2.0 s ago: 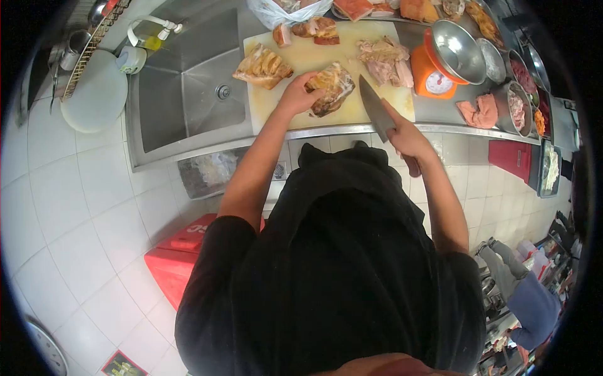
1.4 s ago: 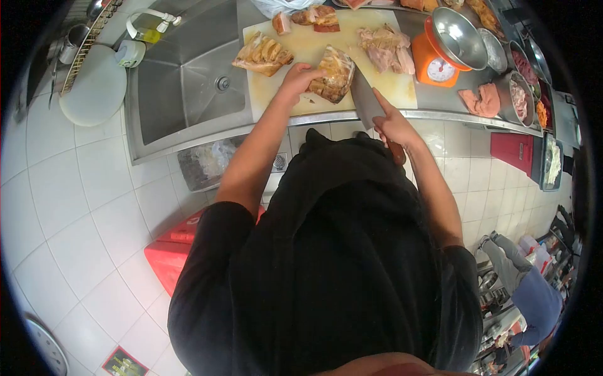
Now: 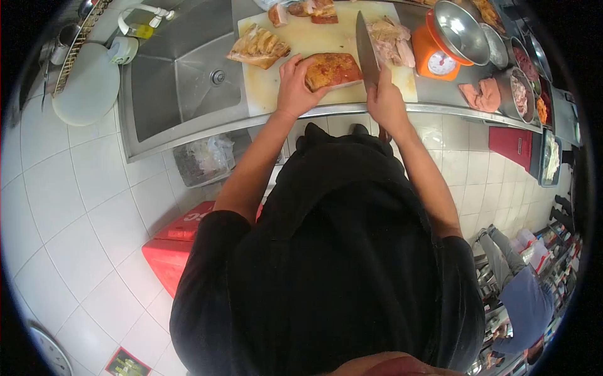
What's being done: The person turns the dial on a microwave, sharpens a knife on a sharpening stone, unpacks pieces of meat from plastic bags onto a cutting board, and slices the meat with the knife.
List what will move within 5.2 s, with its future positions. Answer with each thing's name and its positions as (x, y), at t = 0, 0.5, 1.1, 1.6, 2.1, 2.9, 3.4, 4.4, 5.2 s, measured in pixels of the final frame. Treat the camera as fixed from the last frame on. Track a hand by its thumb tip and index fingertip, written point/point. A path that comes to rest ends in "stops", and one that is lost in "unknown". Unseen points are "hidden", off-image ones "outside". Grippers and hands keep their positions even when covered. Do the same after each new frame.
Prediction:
large kitchen knife: (370, 68) (340, 71) (337, 71) (337, 72) (338, 84) (325, 63) (330, 67) (336, 71) (397, 78)
brown-skinned smoked pork block: (332, 71) (331, 70) (332, 70) (334, 71) (334, 70) (328, 64) (335, 65) (347, 63) (347, 63)
smoked pork chunk with pink cut face: hidden hidden hidden hidden hidden hidden hidden (311, 70) (282, 79)
left hand: (328, 88)/(314, 60) (326, 90)/(309, 62) (324, 90)/(309, 62) (331, 88)/(318, 64) (328, 86)/(315, 65) (326, 82)/(315, 65) (325, 84)/(316, 65) (318, 86)/(310, 65) (301, 88)/(282, 67)
right hand: (371, 85)/(377, 66) (348, 98)/(354, 89) (346, 100)/(351, 94) (346, 105)/(350, 97) (352, 110)/(353, 97) (329, 81)/(336, 73) (340, 91)/(344, 81) (350, 96)/(349, 86) (408, 100)/(405, 91)

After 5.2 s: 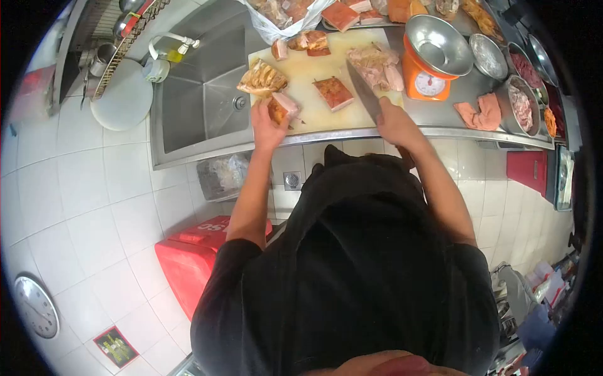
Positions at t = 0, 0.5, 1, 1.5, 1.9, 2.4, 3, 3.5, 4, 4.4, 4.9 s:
large kitchen knife: (370, 102) (387, 118) (387, 114) (390, 114) (393, 114) (392, 116) (386, 114) (387, 115) (362, 98) (354, 99) (343, 84)
brown-skinned smoked pork block: (334, 93) (331, 93) (331, 92) (363, 44) (451, 41) (444, 49) (447, 49) (374, 48) (333, 96) (335, 98) (341, 99)
left hand: (289, 116)/(272, 98) (345, 103)/(325, 78) (338, 104)/(327, 74) (375, 57)/(364, 21) (453, 54)/(461, 27) (446, 62)/(457, 37) (447, 61)/(458, 33) (380, 65)/(376, 28) (340, 108)/(328, 81) (342, 108)/(335, 87) (345, 105)/(339, 88)
right hand: (381, 122)/(381, 114) (403, 136)/(400, 128) (401, 137)/(399, 128) (403, 137)/(401, 128) (403, 140)/(400, 131) (403, 139)/(399, 129) (397, 138)/(394, 128) (397, 131)/(398, 126) (375, 112)/(377, 106) (366, 108)/(366, 101) (359, 92)/(360, 89)

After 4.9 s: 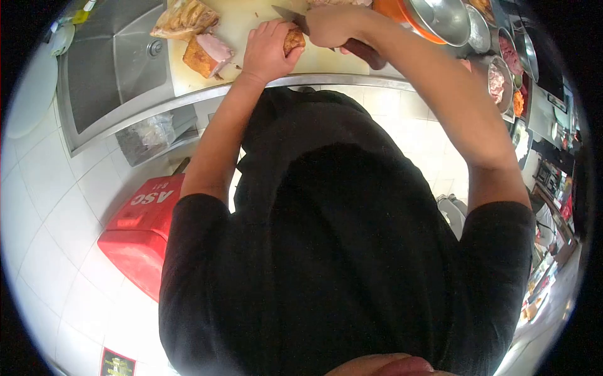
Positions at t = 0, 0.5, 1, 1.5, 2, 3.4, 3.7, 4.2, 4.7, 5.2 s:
large kitchen knife: (303, 23) (322, 37) (299, 27) (343, 18) (322, 44) (293, 28) (294, 23) (289, 21) (293, 26) (282, 21)
brown-skinned smoked pork block: (293, 39) (290, 40) (291, 39) (282, 32) (267, 35) (271, 41) (271, 40) (269, 38) (272, 39) (265, 35)
left hand: (300, 48)/(295, 26) (298, 48)/(293, 26) (299, 49)/(294, 24) (290, 40)/(276, 18) (264, 25)/(257, 28) (267, 38)/(255, 35) stops
right hand: (326, 35)/(324, 30) (342, 50)/(335, 43) (321, 56)/(317, 42) (356, 36)/(355, 23) (338, 63)/(333, 55) (319, 63)/(316, 49) (318, 57)/(314, 43) (311, 50)/(307, 39) (317, 56)/(312, 43) (302, 51)/(297, 36)

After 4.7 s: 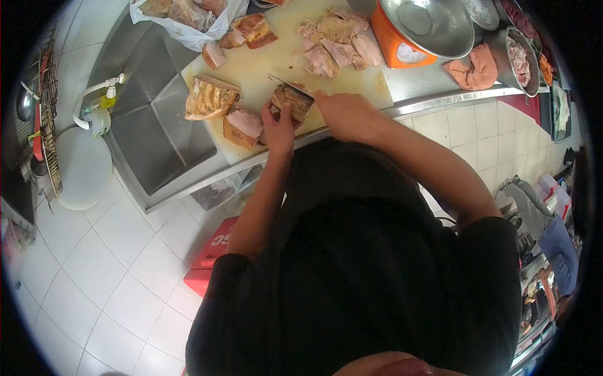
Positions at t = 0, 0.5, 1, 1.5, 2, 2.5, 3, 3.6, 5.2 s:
large kitchen knife: (303, 93) (292, 88) (349, 68) (366, 100) (367, 105) (369, 104) (369, 104) (364, 101) (347, 98)
brown-skinned smoked pork block: (292, 102) (285, 99) (291, 104) (281, 98) (347, 14) (449, 25) (439, 25) (440, 24) hidden
left hand: (286, 103)/(276, 98) (284, 103)/(276, 97) (306, 115)/(265, 95) (274, 99)/(264, 78) (345, 8)/outside (456, 35)/outside (450, 39)/outside (454, 33)/outside outside
right hand: (334, 117)/(326, 103) (321, 110)/(312, 96) (368, 90)/(363, 71) (385, 117)/(382, 107) (388, 130)/(381, 115) (386, 135)/(380, 116) (383, 132)/(379, 116) (382, 126)/(376, 111) (362, 117)/(364, 107)

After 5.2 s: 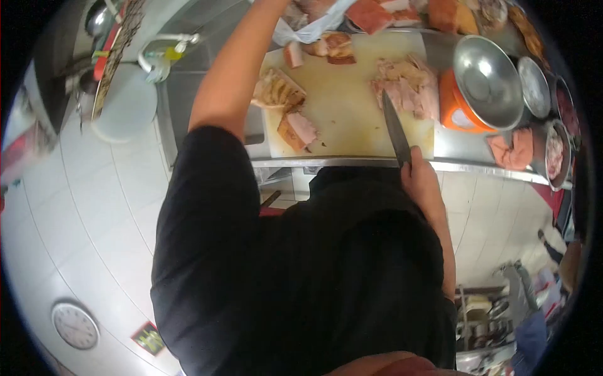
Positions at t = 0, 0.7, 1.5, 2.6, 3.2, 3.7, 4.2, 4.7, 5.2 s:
large kitchen knife: (399, 139) (363, 135) (388, 140) (379, 143) (382, 122) (377, 145) (368, 135) (394, 137) (401, 143)
smoked pork chunk with pink cut face: (297, 131) (309, 125) (335, 115) (310, 99) (303, 99) (317, 116) (309, 129) (359, 107) (506, 96)
left hand: outside (319, 130)/(290, 111) (336, 121)/(326, 100) (306, 100)/(297, 83) (292, 98)/(298, 85) (311, 118)/(301, 98) (305, 134)/(287, 116) (365, 117)/(351, 73) (505, 107)/(521, 72)
right hand: (405, 161)/(410, 152) (382, 149)/(383, 142) (402, 156)/(404, 150) (398, 160)/(394, 149) (393, 140)/(391, 131) (387, 156)/(384, 151) (383, 147)/(380, 136) (408, 162)/(405, 149) (411, 171)/(408, 156)

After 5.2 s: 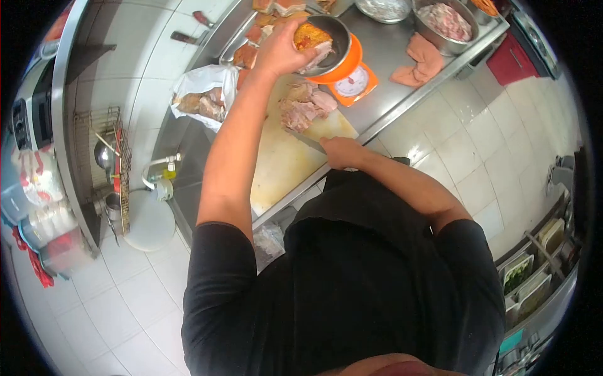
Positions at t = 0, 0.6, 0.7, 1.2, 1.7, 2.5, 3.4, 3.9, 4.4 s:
large kitchen knife: (312, 143) (315, 142) (313, 142) (311, 142) (313, 143) (303, 152) (271, 159) stops
smoked pork chunk with pink cut face: (313, 44) (325, 46) (325, 47) (325, 46) (316, 46) (272, 165) stops
left hand: (317, 51)/(303, 19) (327, 49)/(317, 24) (328, 49)/(316, 22) (331, 51)/(317, 22) (320, 43)/(300, 22) (259, 160)/(269, 158) (272, 165)/(265, 156) stops
right hand: (335, 156)/(328, 148) (332, 158)/(328, 150) (332, 159)/(328, 150) (333, 159)/(328, 150) (334, 157)/(329, 147) (318, 160)/(319, 153) (288, 170)/(287, 163) stops

